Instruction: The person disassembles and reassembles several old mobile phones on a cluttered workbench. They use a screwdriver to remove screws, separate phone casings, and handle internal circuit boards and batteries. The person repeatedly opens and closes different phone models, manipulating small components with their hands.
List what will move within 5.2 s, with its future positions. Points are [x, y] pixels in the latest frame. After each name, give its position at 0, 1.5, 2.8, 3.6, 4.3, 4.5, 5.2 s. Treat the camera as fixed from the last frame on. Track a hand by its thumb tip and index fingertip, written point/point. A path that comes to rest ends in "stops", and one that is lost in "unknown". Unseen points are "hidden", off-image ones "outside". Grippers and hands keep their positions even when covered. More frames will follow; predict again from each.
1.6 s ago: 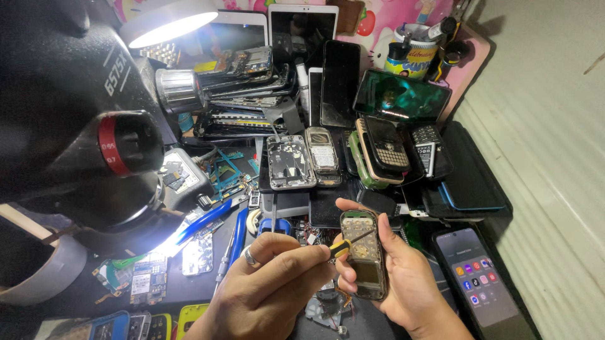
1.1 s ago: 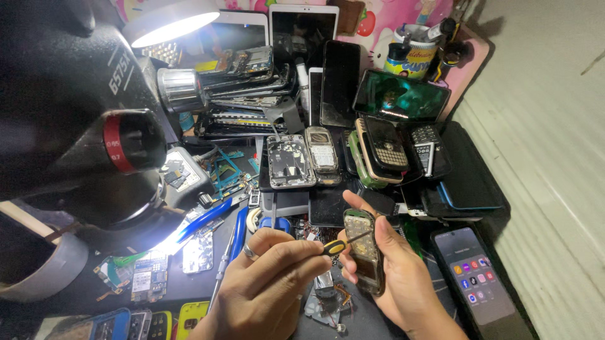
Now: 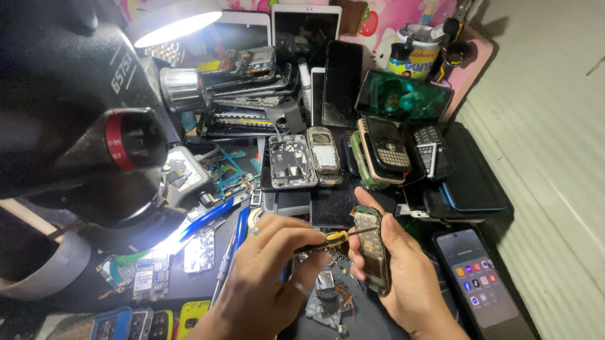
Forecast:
yellow and black screwdriver: [336, 237] [333, 240] [328, 243] [328, 241] [312, 239] [314, 235] [317, 239]
left hand: [316, 255]/[316, 238] [313, 259]/[314, 244] [314, 257]/[313, 241] [317, 250]/[310, 237] [304, 245]/[296, 237] [306, 250]/[300, 241] [307, 255]/[305, 244]
right hand: [390, 216]/[360, 196] [383, 215]/[351, 199] [383, 217]/[347, 211] [379, 216]/[343, 209] [394, 212]/[347, 203] [394, 210]/[343, 210] [392, 212]/[341, 213]

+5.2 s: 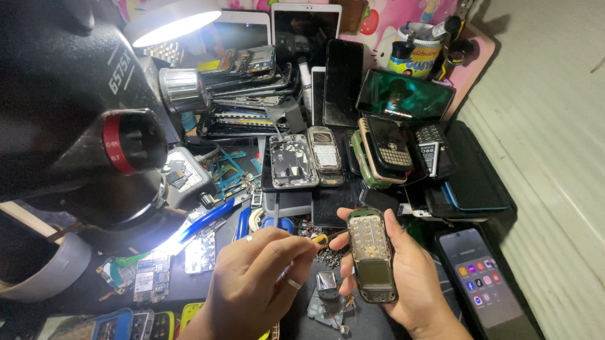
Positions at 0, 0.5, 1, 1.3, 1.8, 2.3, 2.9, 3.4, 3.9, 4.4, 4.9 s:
yellow and black screwdriver: [319, 240] [323, 239] [317, 236] [327, 229] [321, 235] [321, 236] [319, 235] [322, 236] [322, 237] [326, 245] [347, 261]
left hand: [309, 256]/[307, 244] [313, 253]/[317, 244] [307, 238]/[306, 228] [311, 244]/[304, 230] [311, 237]/[307, 230] [312, 247]/[303, 238] [309, 244]/[310, 228] [306, 246]/[310, 231] [306, 248]/[307, 232] [312, 252]/[309, 238] [320, 268]/[337, 248]
right hand: [394, 212]/[343, 213] [397, 214]/[351, 214] [391, 220]/[350, 218] [402, 212]/[360, 211] [394, 216]/[353, 216] [394, 214]/[351, 216] [395, 213]/[351, 216] stops

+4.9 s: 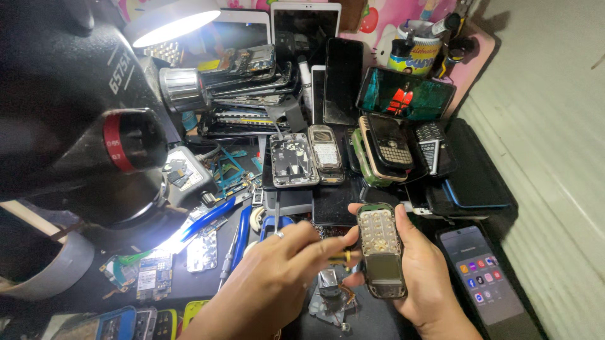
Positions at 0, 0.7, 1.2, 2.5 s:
old mobile phone with exposed keypad board: [381, 250] [360, 264] [373, 254] [381, 245]
yellow and black screwdriver: [348, 258] [336, 263] [337, 243] [337, 249]
left hand: [321, 265]/[338, 245] [322, 261]/[326, 250] [336, 249]/[327, 238] [328, 256]/[335, 228]
right hand: [406, 207]/[354, 209] [377, 219]/[331, 229] [395, 207]/[348, 216] [405, 203]/[357, 204]

